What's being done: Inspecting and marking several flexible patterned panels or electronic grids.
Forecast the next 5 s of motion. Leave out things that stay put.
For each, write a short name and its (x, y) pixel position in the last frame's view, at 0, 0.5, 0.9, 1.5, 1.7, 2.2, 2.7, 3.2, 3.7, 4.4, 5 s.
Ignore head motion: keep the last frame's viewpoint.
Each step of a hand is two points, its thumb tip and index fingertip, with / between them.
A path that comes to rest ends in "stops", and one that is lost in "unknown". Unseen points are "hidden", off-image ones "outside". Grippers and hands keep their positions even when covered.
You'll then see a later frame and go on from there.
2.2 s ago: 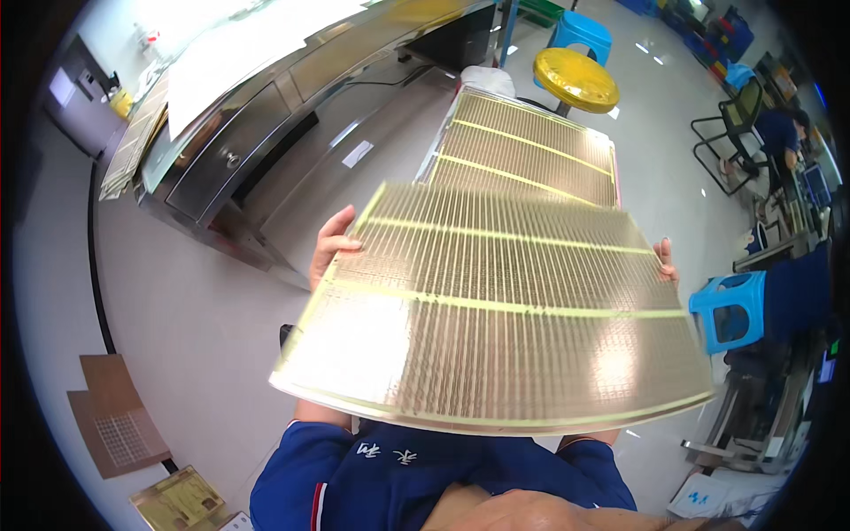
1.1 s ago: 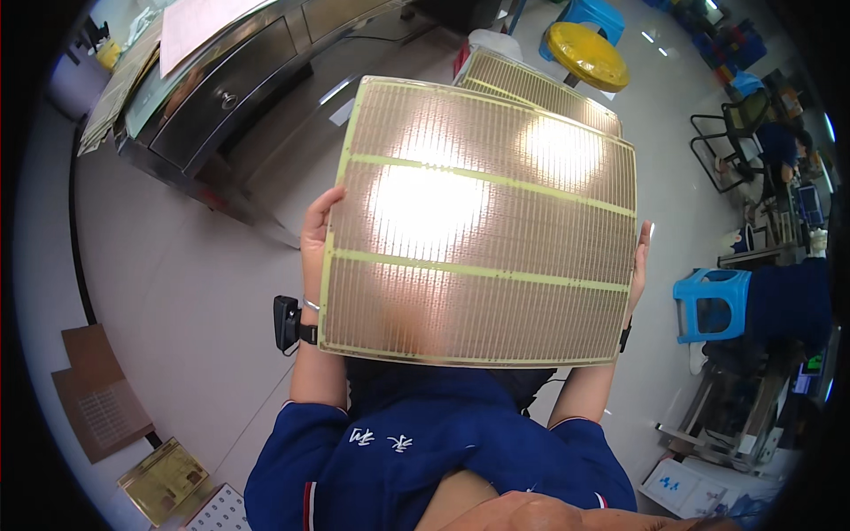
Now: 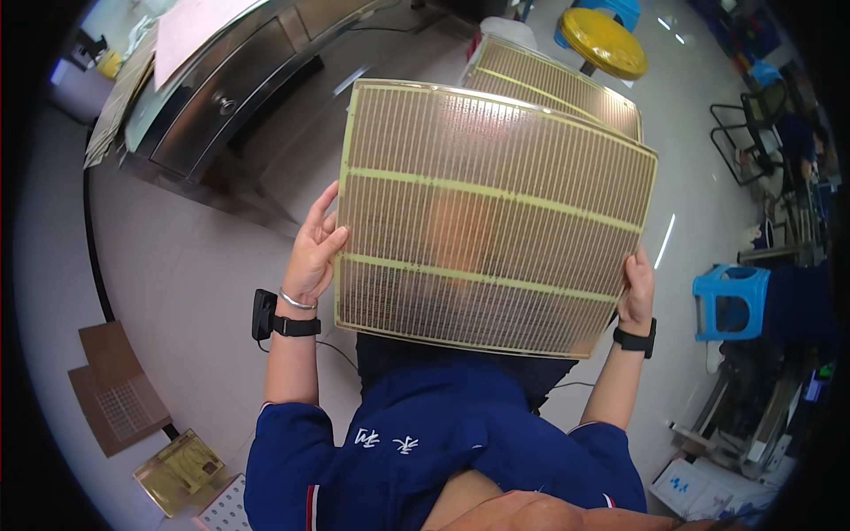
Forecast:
copper grid panel with yellow stripes: (489, 232) (466, 240) (444, 216) (276, 307) (305, 283) (294, 231) (299, 212) stops
copper grid panel with yellow stripes: (555, 82) (555, 82) (555, 82) (555, 82) (555, 82) (555, 82) (555, 82) (559, 101) (547, 143) (549, 148) (555, 143)
left hand: (346, 228)/(337, 186) (327, 250)/(317, 204) (297, 253)/(263, 220) (294, 347)/(307, 314) (316, 320)/(319, 311) (262, 255)/(272, 246) (322, 209)/(320, 203) (434, 150)/(433, 149) (395, 171)/(405, 186) (387, 180)/(400, 190) (367, 178)/(382, 188)
right hand: (636, 254)/(628, 228) (627, 246)/(623, 224) (626, 228)/(624, 204) (338, 326)/(310, 318) (351, 311)/(322, 310) (480, 223)/(464, 200) (629, 233)/(635, 216) (624, 233)/(628, 220) (628, 246)/(619, 241) (626, 248)/(613, 251) (631, 239)/(620, 240)

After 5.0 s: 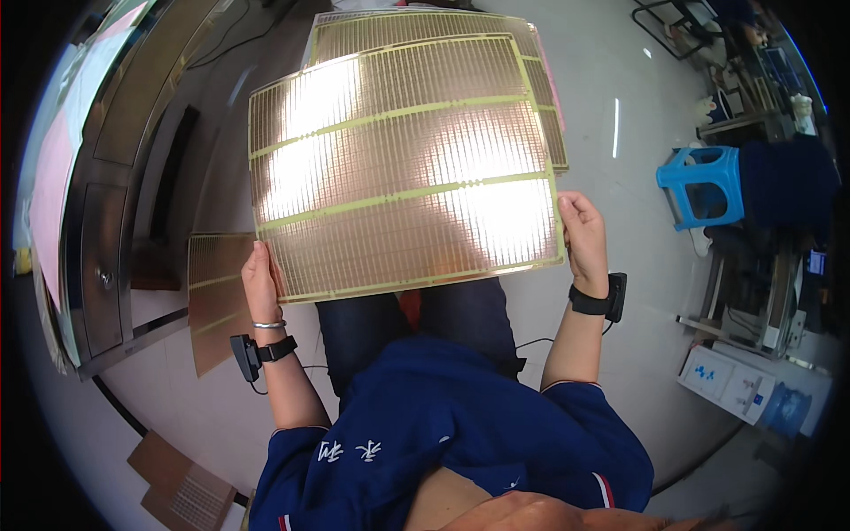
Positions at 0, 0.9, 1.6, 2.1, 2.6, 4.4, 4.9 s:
copper grid panel with yellow stripes: (402, 159) (401, 162) (409, 133) (426, 169) (420, 178) (426, 172) (433, 154)
left hand: (257, 244)/(278, 241) (219, 245)/(260, 234) (285, 215)/(296, 188) (294, 213)/(303, 191) (286, 216)/(294, 193) (288, 205)/(303, 179) (291, 244)/(301, 209)
right hand: (562, 198)/(549, 201) (565, 201)/(547, 187) (614, 187)/(588, 162) (582, 192)/(559, 170) (575, 194)/(552, 169) (574, 190)/(559, 169) (577, 194)/(568, 197)

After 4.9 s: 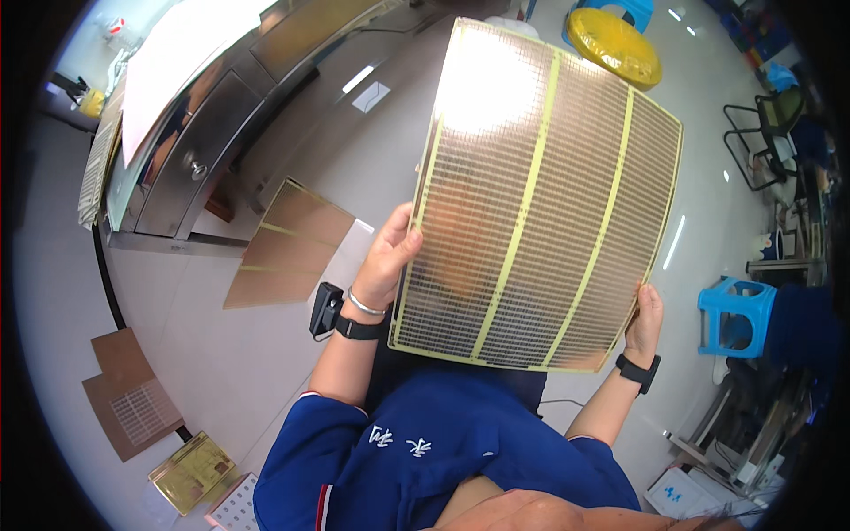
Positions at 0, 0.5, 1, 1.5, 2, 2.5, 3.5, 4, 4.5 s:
copper grid panel with yellow stripes: (547, 210) (551, 190) (551, 201) (546, 224) (542, 225) (534, 221) (552, 217) (541, 206) (558, 203)
left hand: (416, 231)/(431, 206) (417, 252)/(424, 221) (412, 250)/(423, 224) (401, 240)/(412, 224) (399, 243)/(410, 224) (390, 247)/(398, 225) (426, 249)/(433, 229) (390, 208)/(402, 185) unknown
right hand: (642, 285)/(634, 286) (639, 289)/(631, 293) (647, 296)/(638, 292) (645, 311)/(637, 294) (642, 316)/(633, 298) (636, 319)/(626, 304) (644, 268)/(633, 272) (643, 258)/(634, 266) (660, 243)/(650, 253)

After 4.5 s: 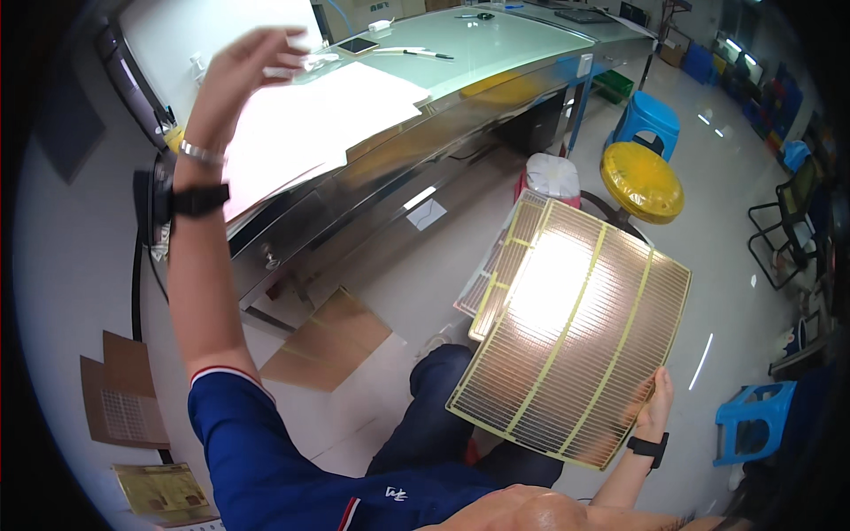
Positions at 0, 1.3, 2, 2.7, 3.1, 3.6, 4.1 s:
copper grid panel with yellow stripes: (578, 335) (532, 320) (534, 322) (578, 316) (573, 373) (553, 397) (553, 397)
white pen-shaped craft knife: (394, 50) (400, 27) (400, 25) (440, 151) (483, 320) (515, 357) (580, 413)
left hand: (294, 42)/(310, 45) (393, 45)/(393, 46) (391, 35)/(391, 36) (464, 74)/(472, 61) (456, 307)/(454, 304) (480, 355)/(483, 352) (503, 391)/(508, 384)
right hand: (667, 364)/(657, 375) (632, 342)/(624, 349) (630, 345)/(623, 347) (680, 326)/(671, 334) (645, 339)/(642, 343) (586, 397)/(587, 379) (573, 403)/(556, 399)

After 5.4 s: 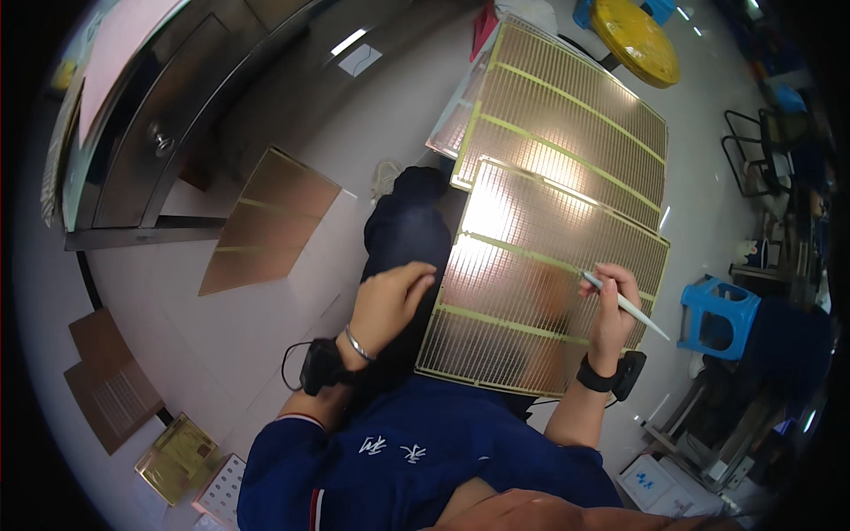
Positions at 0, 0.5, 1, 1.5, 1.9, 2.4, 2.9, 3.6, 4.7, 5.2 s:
white pen-shaped craft knife: (624, 305) (566, 212) (541, 221) (542, 225) (539, 224) (537, 223) stops
left hand: (429, 283)/(431, 260) (509, 136)/(506, 133) (510, 157)/(501, 155) stops
right hand: (606, 278)/(597, 271) (529, 189)/(527, 187) (511, 197)/(518, 191) (506, 197)/(512, 197) stops

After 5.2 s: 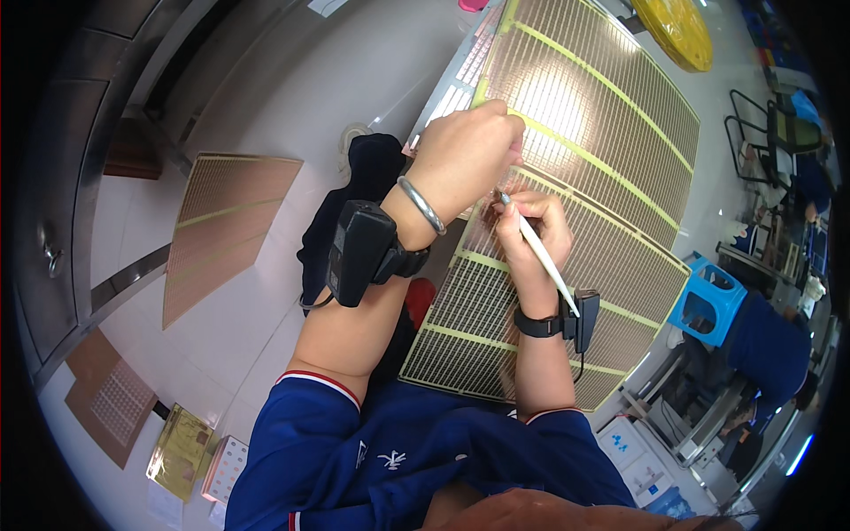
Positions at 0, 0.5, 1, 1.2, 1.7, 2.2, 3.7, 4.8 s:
copper grid panel with yellow stripes: (535, 297) (534, 298) (532, 297) (535, 298) (535, 297) (536, 298) (546, 299) (666, 524)
white pen-shaped craft knife: (539, 252) (543, 250) (540, 248) (541, 253) (540, 256) (536, 255) (595, 266) outside
left hand: (512, 153)/(503, 148) (513, 153)/(504, 149) (512, 153)/(504, 148) (512, 153)/(504, 149) (513, 154)/(503, 148) (513, 152)/(503, 148) (515, 156)/(506, 148) (635, 509)/(626, 452)
right hand: (507, 207)/(517, 209) (510, 205)/(519, 207) (507, 205)/(518, 205) (507, 208)/(518, 208) (507, 211)/(517, 214) (506, 210)/(516, 213) (604, 202)/(605, 190) outside/(698, 530)

